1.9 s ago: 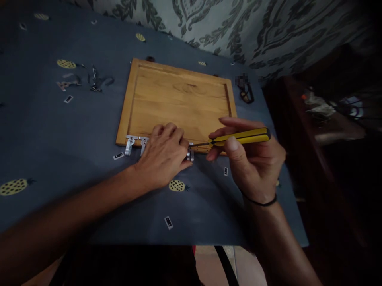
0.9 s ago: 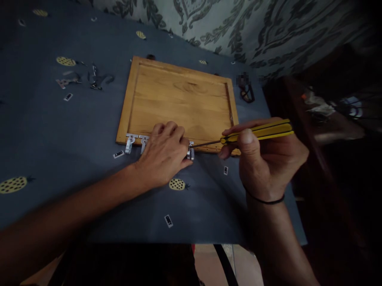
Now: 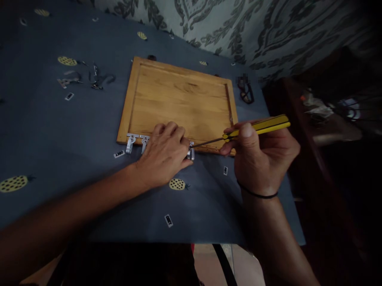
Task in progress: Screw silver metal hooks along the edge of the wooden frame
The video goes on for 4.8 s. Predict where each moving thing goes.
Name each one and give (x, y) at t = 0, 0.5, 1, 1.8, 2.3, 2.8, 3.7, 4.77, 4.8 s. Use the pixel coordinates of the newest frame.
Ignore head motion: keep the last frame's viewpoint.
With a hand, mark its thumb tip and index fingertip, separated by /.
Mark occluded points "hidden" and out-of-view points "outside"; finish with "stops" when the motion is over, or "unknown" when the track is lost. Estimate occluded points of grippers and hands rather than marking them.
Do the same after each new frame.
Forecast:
yellow and black screwdriver: (253, 130) (263, 133) (253, 134) (255, 135) (251, 134) (246, 128) (238, 128) (243, 132) (243, 132)
right hand: (240, 123)/(237, 128) (244, 131)/(242, 127) (235, 132)/(234, 132) (235, 130)/(236, 132) (231, 136)/(235, 122) (225, 126)/(230, 132) (209, 138)/(222, 129) (215, 142)/(243, 113) (215, 143)/(243, 115)

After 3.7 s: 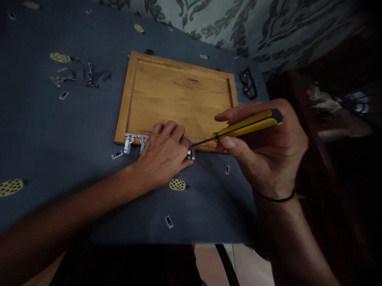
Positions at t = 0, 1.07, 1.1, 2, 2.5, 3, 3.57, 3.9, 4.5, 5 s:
yellow and black screwdriver: (242, 128) (247, 132) (247, 132) (252, 135) (256, 131) (255, 135) (252, 139) (247, 143) (252, 139) (249, 141)
right hand: (210, 139)/(225, 128) (217, 143)/(248, 110) (216, 143)/(248, 113) (253, 134)/(264, 114) (260, 127)/(261, 119) (248, 136)/(257, 128) (236, 138)/(251, 135) (232, 145)/(243, 140) (249, 137)/(261, 140) (243, 141)/(258, 140)

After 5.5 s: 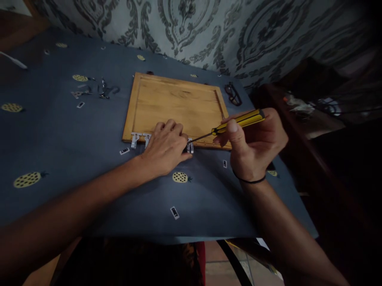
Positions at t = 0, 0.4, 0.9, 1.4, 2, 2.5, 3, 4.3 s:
yellow and black screwdriver: (232, 125) (226, 122) (244, 118) (242, 116) (238, 116) (235, 117) (229, 119) (223, 117)
right hand: (224, 123)/(237, 125) (222, 122)/(219, 115) (239, 114)/(240, 125) (232, 115)/(234, 121) (229, 116)/(229, 120) (226, 117)/(227, 120) (212, 126)/(216, 126) (207, 124)/(206, 121)

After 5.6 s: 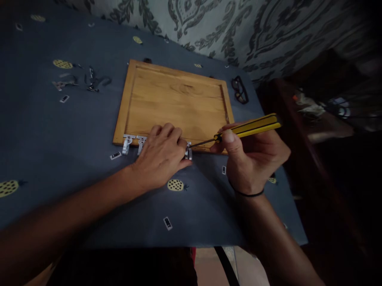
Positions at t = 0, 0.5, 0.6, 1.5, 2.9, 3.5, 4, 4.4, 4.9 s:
yellow and black screwdriver: (242, 130) (235, 130) (235, 130) (247, 131) (242, 132) (241, 137) (244, 133) (241, 138) (288, 134)
right hand: (223, 131)/(223, 131) (216, 135)/(216, 124) (216, 134)/(215, 126) (224, 129)/(227, 136) (216, 134)/(222, 135) (233, 136)/(230, 130) (240, 135)/(230, 118) (232, 137)/(231, 130) (289, 126)/(287, 136)

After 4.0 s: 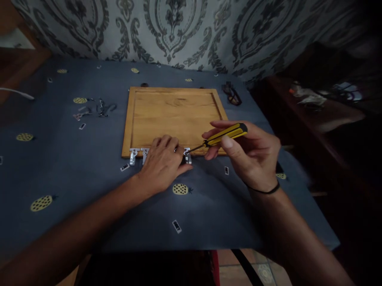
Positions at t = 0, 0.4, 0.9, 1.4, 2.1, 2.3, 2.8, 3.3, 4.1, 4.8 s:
yellow and black screwdriver: (222, 137) (223, 140) (253, 134) (229, 138) (220, 137) (215, 134) (212, 135) (225, 137) (220, 136) (222, 137)
right hand: (218, 138)/(211, 126) (215, 140)/(215, 135) (248, 128)/(257, 134) (219, 134)/(233, 140) (212, 138)/(218, 132) (209, 135)/(208, 131) (192, 136)/(214, 142) (214, 133)/(227, 142) (212, 135)/(223, 138) (215, 134)/(222, 139)

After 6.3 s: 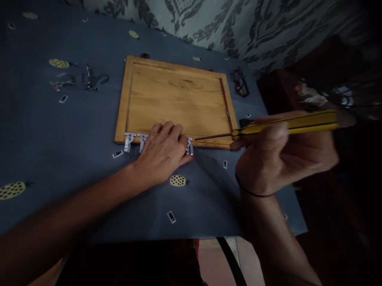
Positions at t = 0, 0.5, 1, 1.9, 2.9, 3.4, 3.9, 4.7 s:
yellow and black screwdriver: (275, 126) (245, 129) (239, 131) (285, 132) (241, 132) (236, 132) (294, 132) (242, 132)
right hand: (275, 122)/(250, 122) (238, 125)/(228, 128) (224, 128)/(224, 129) (266, 130)/(252, 127) (225, 128)/(224, 133) (223, 135)/(222, 124) (218, 141)/(217, 126) (228, 128)/(223, 136)

